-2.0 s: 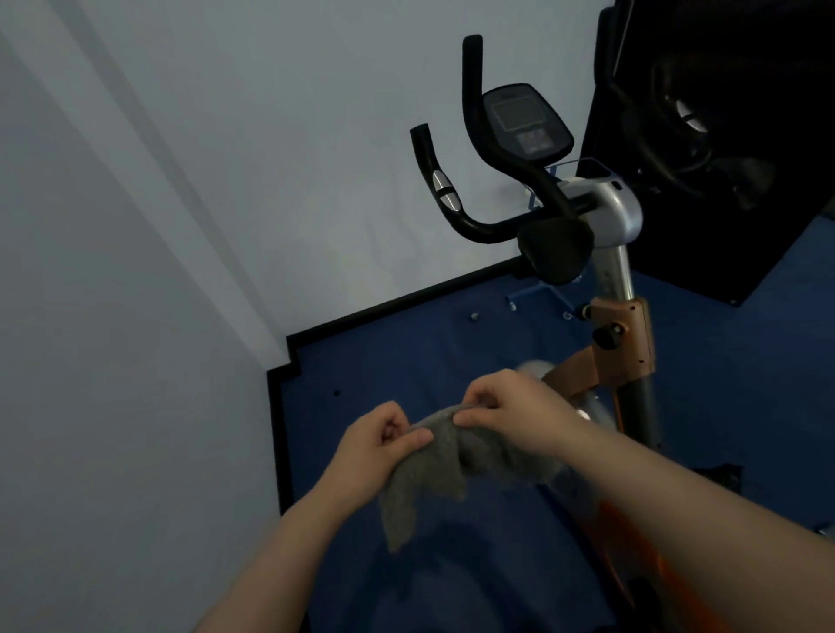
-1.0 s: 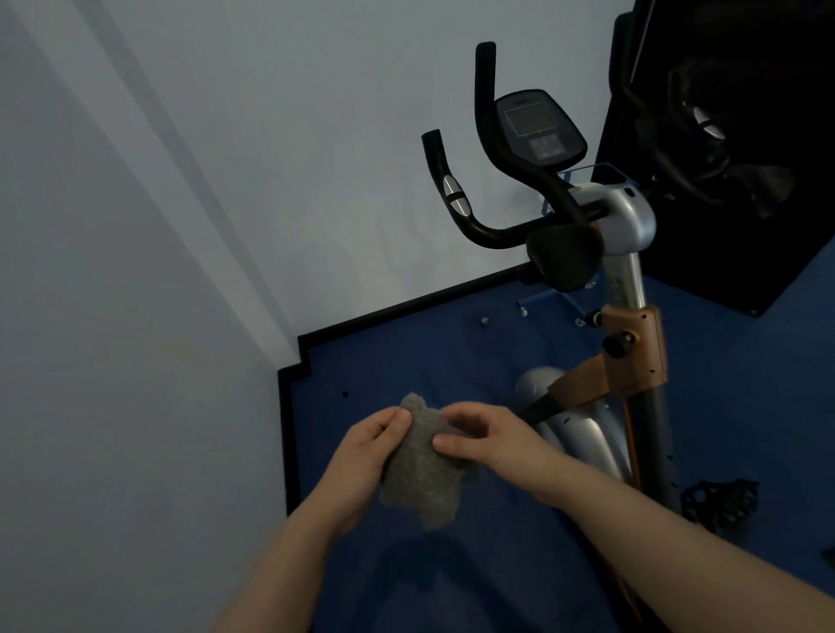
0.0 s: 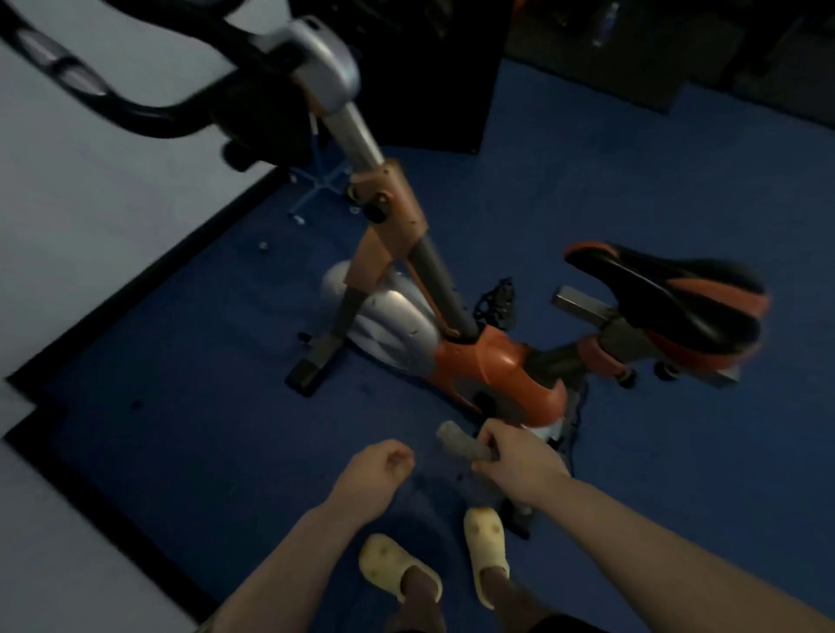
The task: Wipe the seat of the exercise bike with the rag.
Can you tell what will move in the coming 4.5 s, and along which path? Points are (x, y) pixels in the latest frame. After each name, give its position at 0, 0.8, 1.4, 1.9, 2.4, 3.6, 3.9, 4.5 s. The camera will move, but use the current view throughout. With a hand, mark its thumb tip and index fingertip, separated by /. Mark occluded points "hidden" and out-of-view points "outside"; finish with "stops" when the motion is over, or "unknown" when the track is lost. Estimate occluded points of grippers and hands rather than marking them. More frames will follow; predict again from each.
gray rag: (466, 448) (748, 608) (816, 549) outside outside (691, 120) (649, 103) (540, 89)
left hand: (410, 456)/(413, 453) (645, 581)/(644, 574) (717, 518)/(709, 516) (802, 413)/(801, 416) (796, 290)/(784, 293) (672, 148)/(676, 140) (630, 132)/(626, 132) (514, 128)/(513, 124)
right hand: (473, 461)/(484, 451) (759, 605)/(770, 602) (825, 535)/outside outside outside (686, 114)/(683, 115) (647, 100)/(642, 102) (534, 86)/(533, 84)

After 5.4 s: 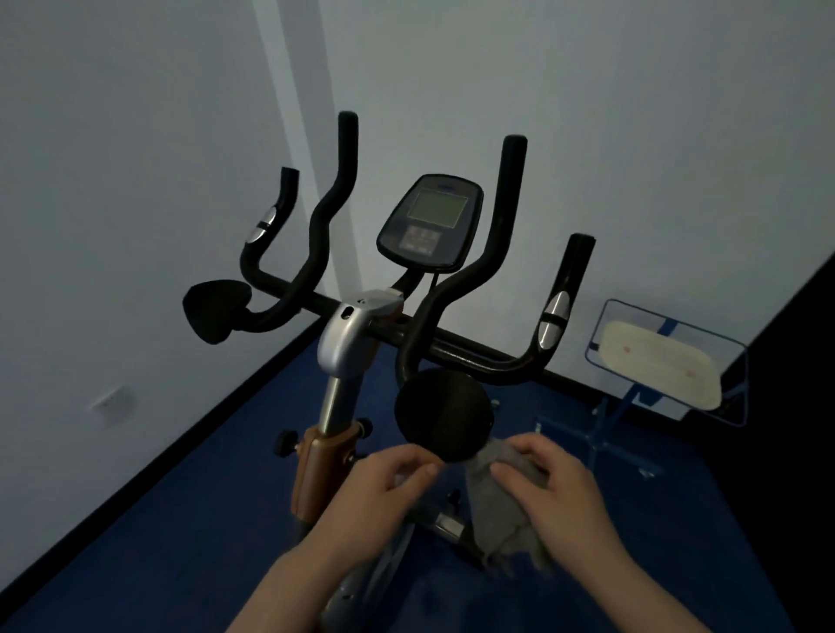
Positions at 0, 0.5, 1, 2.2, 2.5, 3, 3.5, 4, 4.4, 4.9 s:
gray rag: (500, 506) (450, 421) (450, 434) (448, 415) (439, 418) (445, 423) (441, 407) (434, 417) (443, 417) (457, 434)
left hand: (435, 464)/(450, 468) (399, 421)/(402, 392) (421, 430)/(398, 404) (419, 427)/(404, 427) (417, 427)/(403, 425) (421, 430)/(406, 436) (418, 451)/(421, 432) (396, 399)/(401, 379) stops
right hand: (489, 464)/(491, 463) (447, 410)/(439, 423) (461, 404)/(476, 371) (412, 389)/(390, 368) (409, 388)/(379, 384) (405, 409)/(380, 409) (405, 394)/(421, 392) (415, 379)/(421, 381) (434, 379)/(438, 381) (466, 412)/(472, 404)

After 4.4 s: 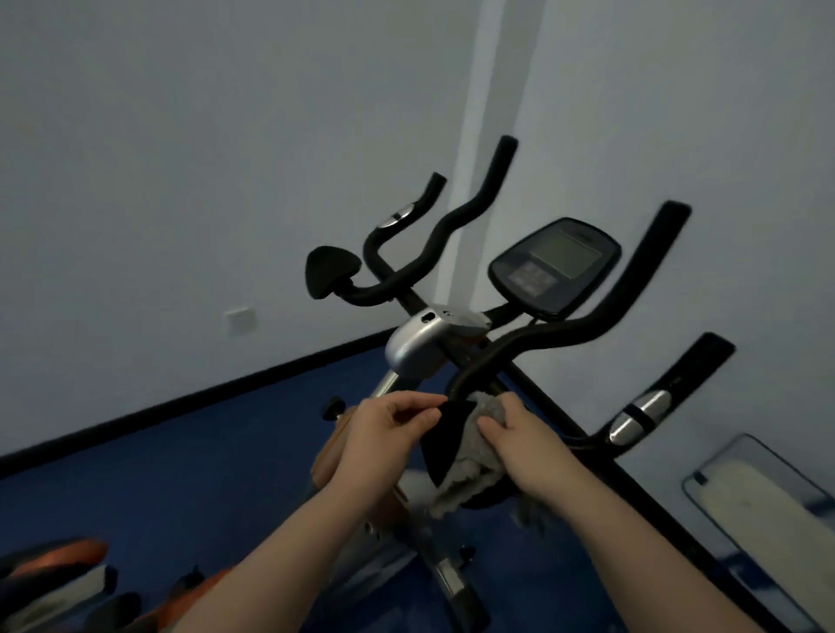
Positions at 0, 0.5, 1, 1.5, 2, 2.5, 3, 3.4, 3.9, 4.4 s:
gray rag: (472, 457) (475, 479) (474, 460) (477, 469) (459, 459) (475, 471) (460, 482) (448, 471) (459, 453) (438, 459)
left hand: (435, 413)/(448, 398) (435, 412)/(446, 400) (436, 412)/(448, 398) (435, 412)/(446, 398) (434, 413)/(445, 400) (436, 413)/(448, 402) (437, 413)/(444, 401) (437, 413)/(445, 402) (436, 415)/(443, 404) (411, 410)/(438, 420)
right hand: (480, 414)/(484, 419) (494, 462)/(505, 458) (513, 412)/(522, 432) (499, 453)/(510, 442) (476, 410)/(483, 403) (493, 419)/(502, 443) (477, 482)/(479, 490) (478, 474)/(489, 481) (469, 431)/(484, 421) (427, 460)/(447, 448)

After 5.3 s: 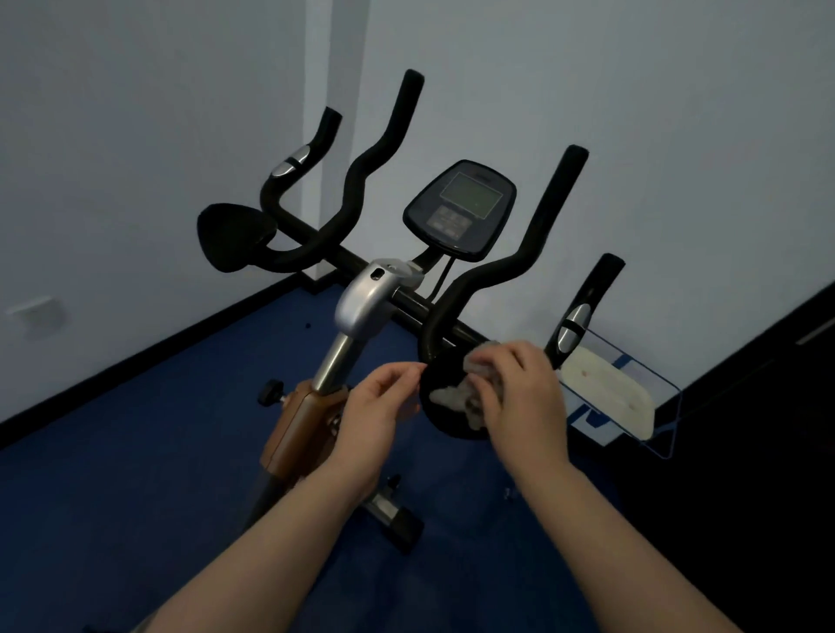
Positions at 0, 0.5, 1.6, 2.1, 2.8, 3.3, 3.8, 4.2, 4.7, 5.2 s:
gray rag: (470, 392) (474, 423) (486, 408) (474, 397) (465, 394) (473, 397) (485, 408) (482, 407) (483, 415) (471, 384)
left hand: (414, 372)/(429, 369) (435, 395)/(435, 368) stops
right hand: (473, 387)/(472, 369) (479, 427)/(475, 405) (496, 394)/(513, 354) (485, 357)/(480, 329) (474, 364)/(475, 336) (483, 368)/(490, 328) (488, 399)/(517, 365) (496, 393)/(529, 372) (498, 395)/(516, 387) (488, 350)/(495, 358)

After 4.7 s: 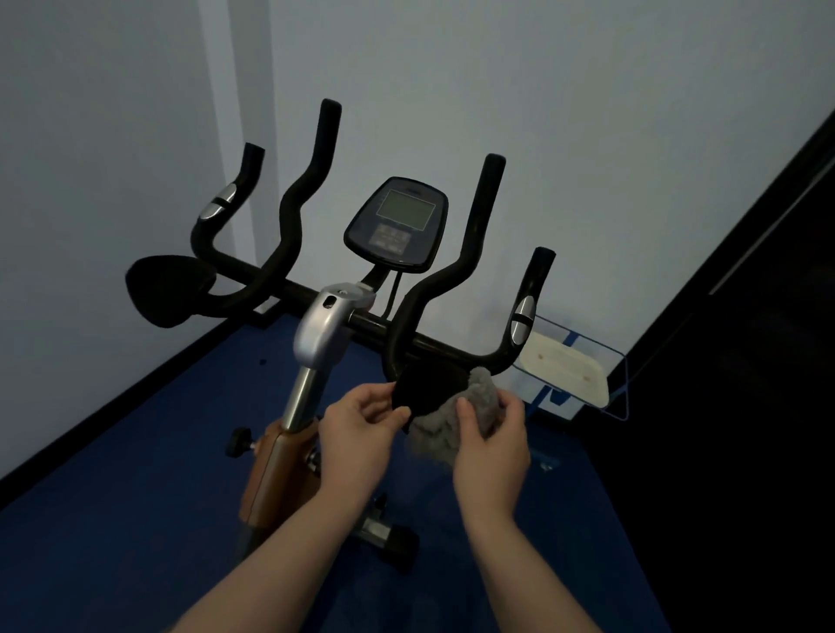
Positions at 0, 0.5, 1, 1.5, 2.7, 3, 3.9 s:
gray rag: (457, 419) (440, 392) (457, 421) (468, 440) (451, 369) (440, 363) (420, 343)
left hand: (405, 413)/(397, 387) (407, 412)/(402, 390) (405, 412)/(403, 387) (403, 399)/(408, 390) (469, 413)/(468, 394) (457, 414)/(460, 399) (446, 370)/(465, 344)
right hand: (467, 397)/(483, 386) (450, 357)/(458, 362) (459, 386)/(461, 384) (476, 397)/(472, 397) (436, 351)/(433, 338) (428, 346)/(425, 345) (422, 355)/(414, 343)

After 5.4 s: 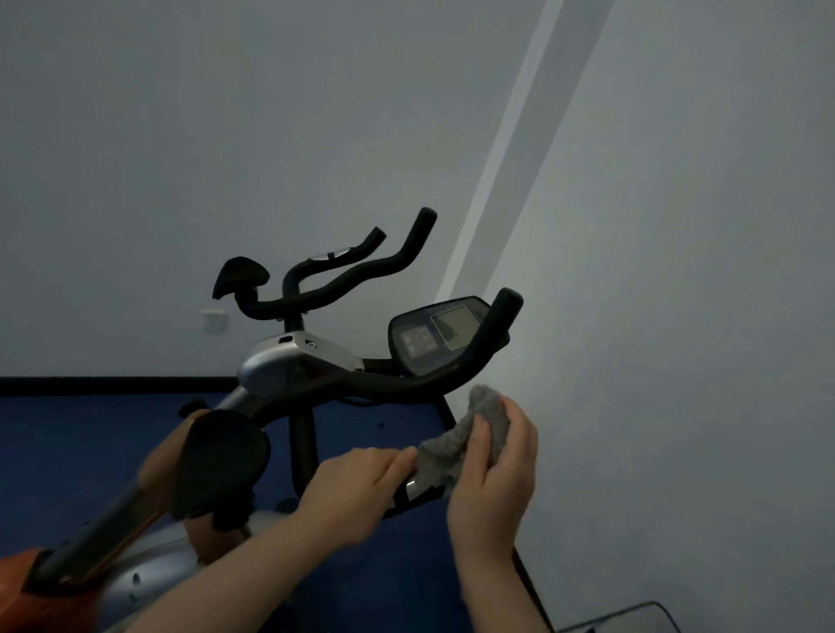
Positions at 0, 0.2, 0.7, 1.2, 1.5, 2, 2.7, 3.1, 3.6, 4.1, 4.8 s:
gray rag: (461, 440) (449, 456) (482, 454) (449, 477) (454, 471) (437, 471) (305, 455) (305, 419) (316, 448) (311, 466) (314, 443)
left hand: (411, 447)/(397, 483) (413, 445)/(395, 484) (408, 441)/(383, 485) (374, 415)/(407, 454) (365, 425)/(396, 466) (353, 462)/(372, 487) (238, 416)/(259, 396) (236, 421)/(244, 413) (236, 425)/(222, 434) (225, 421)/(224, 434) (223, 422)/(221, 438)
right hand: (484, 419)/(488, 393) (452, 428)/(447, 408) (482, 420)/(468, 410) (453, 476)/(491, 450) (445, 464)/(501, 451) (424, 483)/(443, 447) (292, 451)/(324, 453) (287, 419)/(316, 423) (312, 417)/(325, 434) (302, 479)/(321, 433) (302, 439)/(321, 446)

